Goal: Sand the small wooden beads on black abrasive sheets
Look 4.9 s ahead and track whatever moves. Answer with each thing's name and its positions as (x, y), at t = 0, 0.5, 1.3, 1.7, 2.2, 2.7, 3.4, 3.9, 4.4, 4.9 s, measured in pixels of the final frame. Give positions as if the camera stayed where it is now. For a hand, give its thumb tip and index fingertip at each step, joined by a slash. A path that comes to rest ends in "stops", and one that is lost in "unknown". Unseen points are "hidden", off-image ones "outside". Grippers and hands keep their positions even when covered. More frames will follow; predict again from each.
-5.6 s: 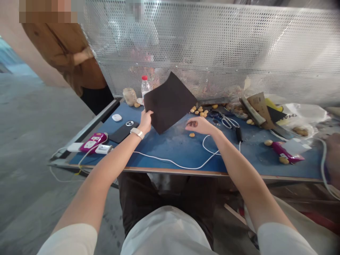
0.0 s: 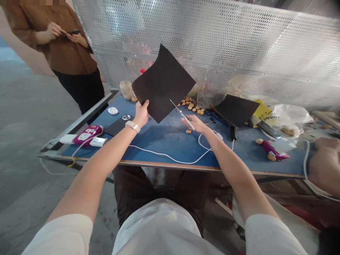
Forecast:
black sandpaper sheet: (163, 84) (163, 86) (168, 89) (168, 89) (171, 89) (173, 90) (174, 91) (178, 93) (174, 95) (178, 98)
left hand: (150, 97)/(147, 94) (150, 99)/(147, 97) (154, 102)/(150, 100) (155, 101)/(152, 99) (157, 103)/(154, 99) (158, 103)/(156, 100) (159, 103)/(157, 101) (163, 105)/(160, 103) (160, 102)/(157, 100) (163, 105)/(161, 105)
right hand: (177, 118)/(186, 123) (177, 119)/(187, 125) (178, 117)/(187, 124) (176, 118)/(187, 125) (176, 117)/(187, 125) (175, 116)/(183, 124) (175, 117)/(179, 122) (179, 114)/(182, 123) (178, 114)/(184, 125) (180, 112)/(183, 119)

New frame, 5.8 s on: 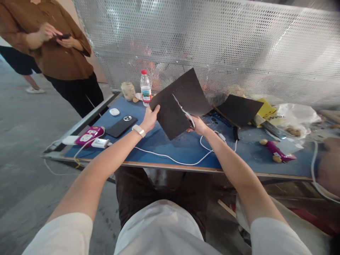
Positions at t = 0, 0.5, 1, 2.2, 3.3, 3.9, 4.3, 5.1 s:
black sandpaper sheet: (180, 103) (180, 103) (173, 117) (170, 116) hidden (169, 105) stops
silver scissors: (185, 113) (185, 113) (186, 112) (186, 111) (189, 117) (188, 120) (187, 121) (186, 122)
right hand: (180, 114)/(187, 120) (181, 114)/(187, 121) (180, 113)/(187, 120) (178, 119)/(183, 118) (182, 122)/(193, 124) (181, 125)/(190, 127) (181, 125)/(189, 130) (180, 126)/(189, 131)

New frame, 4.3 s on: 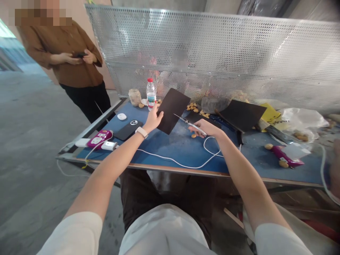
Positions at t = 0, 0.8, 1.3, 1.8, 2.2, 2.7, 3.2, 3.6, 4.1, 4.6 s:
black sandpaper sheet: (173, 110) (172, 112) (174, 113) (175, 114) (176, 118) (178, 121) (176, 125) (175, 127) (173, 130) (172, 131)
left hand: (163, 112)/(162, 107) (164, 114)/(163, 110) (165, 115)/(165, 109) (166, 116)/(168, 110) (167, 118)/(170, 111) (170, 119)/(173, 112) (172, 121)/(176, 113) (172, 121)/(175, 111) (173, 122)/(174, 107) (174, 123)/(174, 120)

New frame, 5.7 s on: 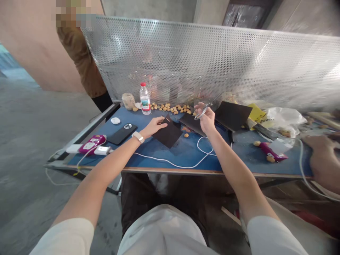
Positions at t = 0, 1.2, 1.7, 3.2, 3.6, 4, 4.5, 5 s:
silver scissors: (202, 112) (232, 102) (225, 103) (198, 116) (206, 113) (198, 123) (190, 125) (182, 126)
black sandpaper half sheet: (192, 123) (192, 123) (192, 123) (192, 124) (180, 110) (177, 122) (162, 110) (159, 95)
left hand: (169, 125)/(167, 123) (169, 126)/(168, 124) (169, 126)/(168, 125) (161, 130)/(167, 121) (169, 125)/(168, 115) (171, 124)/(171, 119) (158, 112)/(157, 113) (149, 103)/(149, 111)
right hand: (196, 109)/(197, 105) (212, 103)/(213, 108) (208, 104)/(218, 116) (201, 121)/(200, 119) (196, 111)/(200, 116) (191, 114)/(196, 121) (178, 132)/(190, 132) (174, 125)/(182, 136)

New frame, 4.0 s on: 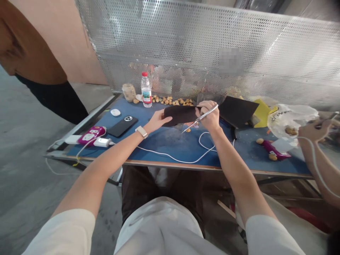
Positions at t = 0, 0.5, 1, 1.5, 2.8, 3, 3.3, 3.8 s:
silver scissors: (201, 118) (193, 119) (185, 120) (182, 119) stops
black sandpaper half sheet: (181, 115) (165, 103) (162, 86) (172, 92) (175, 96) (176, 96) stops
left hand: (173, 118)/(174, 113) (160, 105)/(159, 106) (151, 95)/(151, 103) (159, 100)/(157, 112) (164, 102)/(162, 113) (165, 103)/(163, 113) (166, 103)/(163, 114) (167, 105)/(164, 115)
right hand: (194, 108)/(199, 115) (180, 127)/(192, 127) (177, 119)/(184, 131) (175, 118)/(181, 131) (174, 114)/(180, 129) stops

